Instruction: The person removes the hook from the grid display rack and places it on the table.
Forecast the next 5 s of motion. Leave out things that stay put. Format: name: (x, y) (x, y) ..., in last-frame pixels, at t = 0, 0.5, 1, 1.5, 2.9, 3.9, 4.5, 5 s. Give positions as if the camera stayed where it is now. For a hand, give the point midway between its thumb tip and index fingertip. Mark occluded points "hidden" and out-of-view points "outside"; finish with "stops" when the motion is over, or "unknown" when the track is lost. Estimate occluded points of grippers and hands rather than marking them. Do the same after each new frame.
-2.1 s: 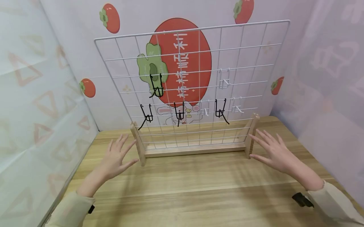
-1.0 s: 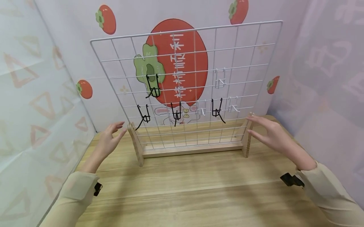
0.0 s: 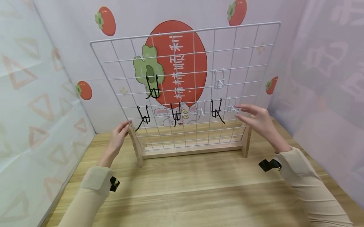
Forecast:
white wire hook: (231, 107) (231, 107) (231, 107) (232, 103) (237, 120) (240, 143) (242, 153) (241, 155)
right hand: (237, 112) (236, 112) (236, 111) (238, 107) (245, 125) (246, 147) (245, 155) (244, 159)

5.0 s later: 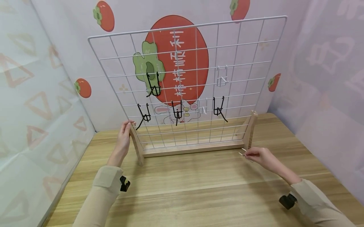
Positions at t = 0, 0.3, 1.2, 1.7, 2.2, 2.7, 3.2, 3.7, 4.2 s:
white wire hook: (244, 154) (244, 156) (242, 157) (243, 157) (241, 160) (245, 162) stops
right hand: (246, 158) (246, 160) (246, 163) (244, 166) (243, 165) (240, 153) (238, 135) (239, 117) (238, 96)

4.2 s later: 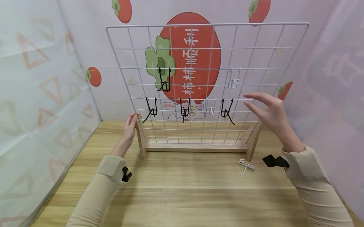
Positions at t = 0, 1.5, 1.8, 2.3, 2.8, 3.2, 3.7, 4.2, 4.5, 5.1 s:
white wire hook: (234, 81) (233, 82) (235, 80) (237, 76) (241, 81) (245, 94) (248, 113) (247, 130) (245, 140) (240, 150)
right hand: (247, 100) (240, 86) (240, 83) (243, 80) (248, 86) (252, 99) (254, 117) (255, 135) (251, 143) (243, 153)

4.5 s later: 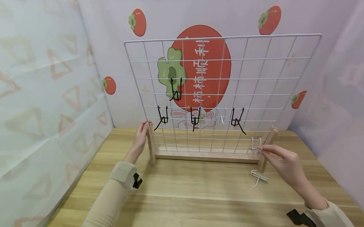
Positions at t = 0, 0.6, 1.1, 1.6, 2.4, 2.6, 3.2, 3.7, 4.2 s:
white wire hook: (256, 148) (251, 159) (248, 165) (246, 169) (246, 171) (245, 171) (244, 172) stops
right hand: (263, 153) (255, 162) (252, 169) (249, 171) (249, 174) (248, 175) (246, 178) (243, 181) (240, 183)

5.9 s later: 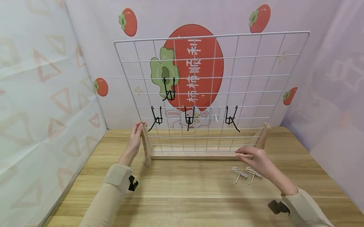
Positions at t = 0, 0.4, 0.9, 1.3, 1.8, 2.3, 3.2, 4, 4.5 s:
right hand: (238, 156) (240, 149) (240, 141) (242, 136) (240, 132) (238, 131) (238, 126) (241, 120) (242, 124)

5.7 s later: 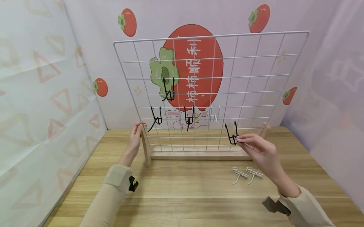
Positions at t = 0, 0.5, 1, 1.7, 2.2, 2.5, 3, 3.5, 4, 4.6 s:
black wire hook: (233, 137) (232, 143) (229, 148) (229, 154) (228, 156) (227, 157) (225, 160) (223, 162) (222, 163) (221, 164)
right hand: (241, 146) (239, 151) (235, 154) (233, 156) (231, 157) (230, 158) (226, 161) (225, 164) (224, 166) (223, 170)

